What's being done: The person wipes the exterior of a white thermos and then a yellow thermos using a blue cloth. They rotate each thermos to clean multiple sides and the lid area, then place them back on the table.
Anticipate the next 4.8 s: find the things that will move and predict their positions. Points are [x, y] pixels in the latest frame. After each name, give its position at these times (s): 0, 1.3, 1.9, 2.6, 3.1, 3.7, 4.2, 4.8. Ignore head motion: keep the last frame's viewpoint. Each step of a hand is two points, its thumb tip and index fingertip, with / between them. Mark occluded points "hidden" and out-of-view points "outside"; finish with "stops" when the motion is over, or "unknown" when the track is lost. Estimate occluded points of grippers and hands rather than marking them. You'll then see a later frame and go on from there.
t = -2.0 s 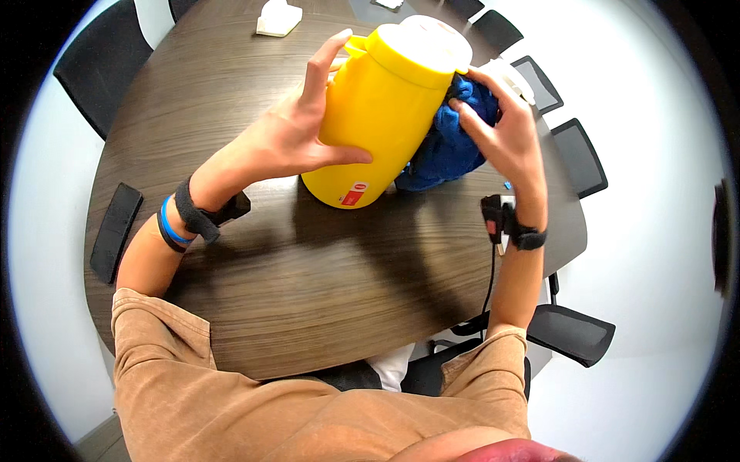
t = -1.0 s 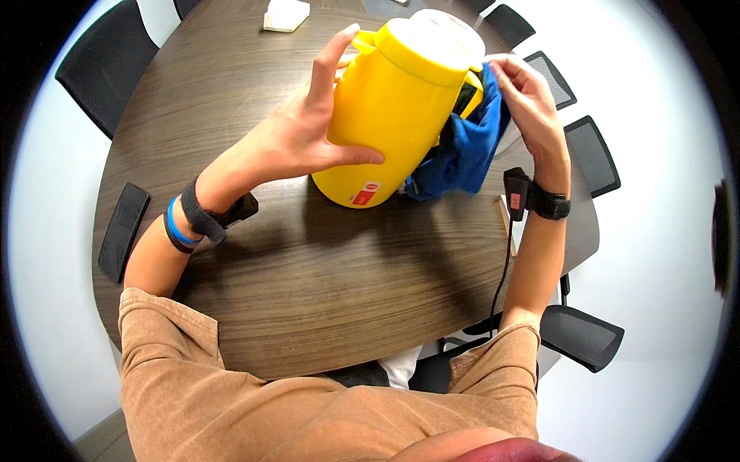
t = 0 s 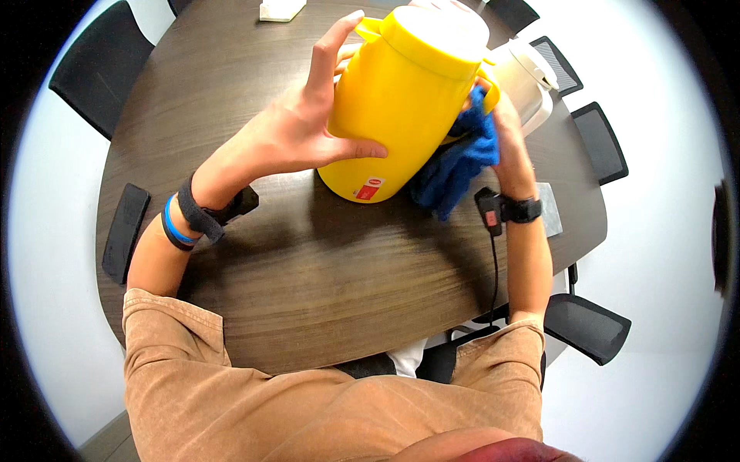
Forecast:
blue cloth: [458, 159] [477, 139] [456, 146] [480, 112] [438, 160] [432, 184] [428, 184] [433, 180]
left hand: [381, 159]/[363, 16] [383, 159]/[370, 12] [389, 156]/[376, 11] [386, 158]/[371, 14] [377, 159]/[361, 14] [377, 159]/[357, 14] [373, 156]/[353, 13] [384, 144]/[352, 18]
right hand: [492, 86]/[466, 77] [478, 142]/[511, 90] [446, 118]/[487, 94] [480, 81]/[503, 54] [439, 120]/[441, 98] [431, 182]/[431, 137] [420, 210]/[417, 182] [421, 199]/[423, 168]

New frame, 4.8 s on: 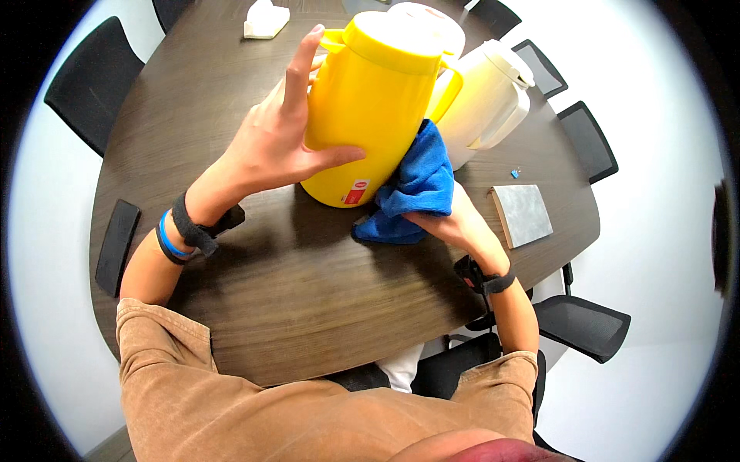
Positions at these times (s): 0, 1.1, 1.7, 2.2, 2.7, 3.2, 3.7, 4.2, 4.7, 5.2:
yellow thermos: [368, 111] [358, 114] [368, 118] [377, 118] [381, 116] [383, 112] [388, 117] [388, 122] [377, 117] [365, 116]
blue cloth: [414, 187] [459, 126] [467, 140] [459, 163] [445, 183] [446, 177] [459, 176] hidden hidden hidden
left hand: [360, 153]/[322, 31] [334, 118]/[318, 68] [360, 162]/[331, 65] [357, 170]/[344, 69] [356, 172]/[343, 72] [352, 161]/[345, 73] [362, 161]/[352, 78] [357, 147]/[335, 100] [358, 148]/[328, 28] [361, 152]/[309, 40]
right hand: [403, 207]/[404, 176] [435, 166]/[453, 117] [451, 169]/[461, 117] [444, 192]/[435, 166] [431, 214]/[426, 186] [434, 199]/[432, 158] [424, 216]/[427, 172] unknown

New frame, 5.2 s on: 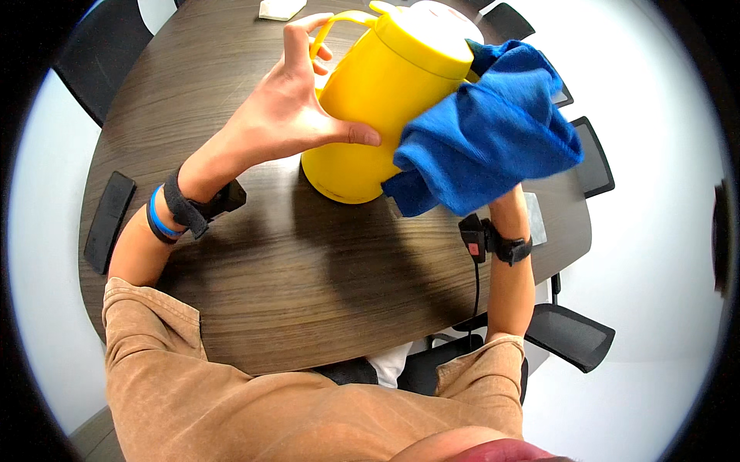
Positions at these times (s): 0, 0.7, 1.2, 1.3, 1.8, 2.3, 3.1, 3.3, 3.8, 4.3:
yellow thermos: [379, 104] [386, 106] [397, 106] [398, 108] [393, 110] [375, 104] [379, 111] [387, 104] [397, 89] [397, 84]
blue cloth: hidden hidden hidden hidden hidden hidden [434, 190] [438, 167] [397, 222] [386, 200]
left hand: [371, 140]/[333, 24] [357, 127]/[340, 51] [346, 164]/[367, 88] [350, 174]/[380, 88] [345, 156]/[378, 42] [358, 159]/[380, 10] [350, 158]/[377, 48] [371, 146]/[375, 42] [371, 155]/[348, 56] [364, 135]/[347, 49]

